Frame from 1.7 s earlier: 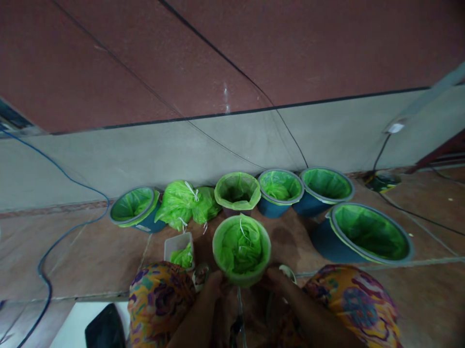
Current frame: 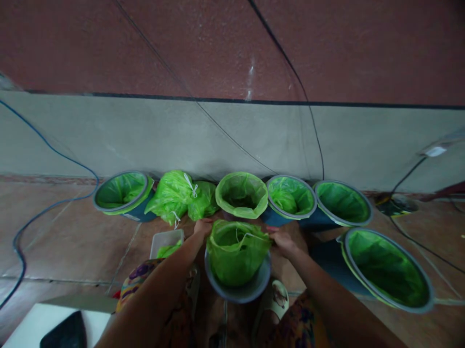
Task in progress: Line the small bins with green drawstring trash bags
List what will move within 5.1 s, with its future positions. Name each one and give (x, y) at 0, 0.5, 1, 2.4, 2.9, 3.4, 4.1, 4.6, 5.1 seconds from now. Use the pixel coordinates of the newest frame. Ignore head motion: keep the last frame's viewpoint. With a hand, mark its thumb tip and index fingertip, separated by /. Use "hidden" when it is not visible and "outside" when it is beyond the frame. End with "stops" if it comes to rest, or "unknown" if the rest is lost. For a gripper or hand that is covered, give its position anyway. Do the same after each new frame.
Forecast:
green drawstring trash bag: (237, 251) (237, 256) (236, 257) (237, 258) (238, 262) (241, 255) (234, 251) (235, 250) (241, 255)
left hand: (216, 215)/(214, 213) (222, 222)/(218, 226) (210, 227)/(213, 227) unknown
right hand: (267, 236)/(264, 229) (268, 232)/(267, 238) (268, 238)/(264, 240) (278, 225)/(274, 225) (274, 227)/(271, 230) (290, 224)/(289, 221) (292, 227)/(290, 223) (276, 229)/(271, 229) (286, 235)/(284, 233)

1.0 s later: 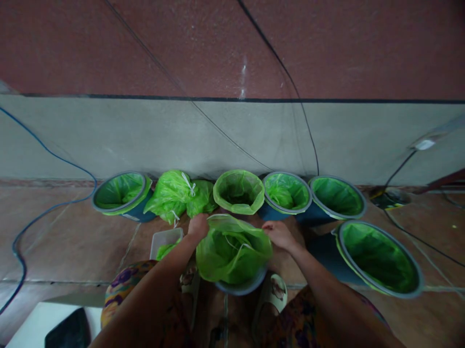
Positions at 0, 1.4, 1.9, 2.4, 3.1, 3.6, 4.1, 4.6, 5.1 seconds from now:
right hand: (265, 233)/(262, 235) (274, 219)/(270, 220) (270, 222)/(267, 224) (284, 216)/(283, 214) (285, 219)/(283, 215) (272, 223)/(267, 223) (282, 229)/(280, 228) (251, 238)/(248, 239) (248, 247)/(243, 242)

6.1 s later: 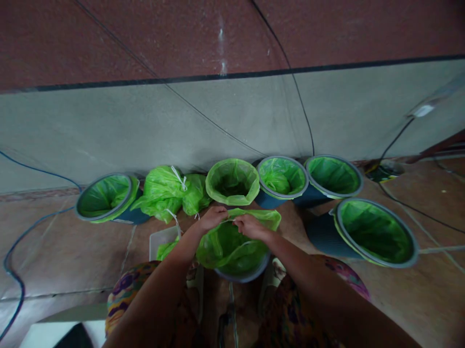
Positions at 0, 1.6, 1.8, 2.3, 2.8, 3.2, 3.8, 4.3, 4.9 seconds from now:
green drawstring trash bag: (235, 244) (230, 240) (229, 247) (236, 244) (238, 245) (241, 250) (239, 250) (241, 251) (238, 246)
left hand: (231, 215)/(228, 221) (220, 194)/(220, 194) (223, 192)/(225, 191) (226, 194)/(225, 188) (230, 222)/(227, 225) (243, 217)/(246, 229) (234, 215)/(235, 228) (246, 248)/(245, 257) (230, 226)/(226, 236)
right hand: (236, 223)/(235, 230) (239, 250)/(234, 252) (231, 244)/(225, 239) (239, 212)/(235, 206) (243, 225)/(235, 219) (242, 215)/(232, 208) (235, 221)/(229, 216) (232, 226)/(237, 226) (260, 217)/(258, 214)

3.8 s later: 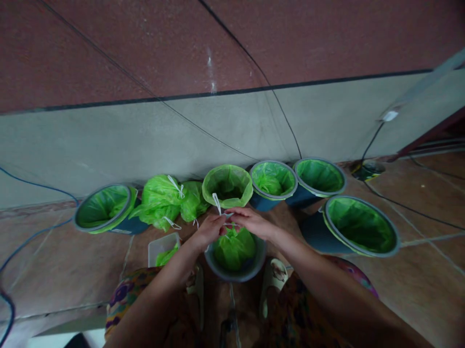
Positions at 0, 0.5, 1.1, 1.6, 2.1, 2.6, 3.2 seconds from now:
left hand: (229, 215)/(230, 228) (241, 245)/(241, 253) (226, 227)/(223, 236) (234, 217)/(237, 224) (242, 230)/(240, 228) (236, 219)/(234, 219) (233, 224)/(235, 221)
right hand: (230, 220)/(224, 217) (228, 226)/(233, 227) (253, 217)/(252, 215) (240, 210)/(239, 206) (230, 218)/(227, 214) (238, 222)/(240, 227) (239, 222)/(237, 228)

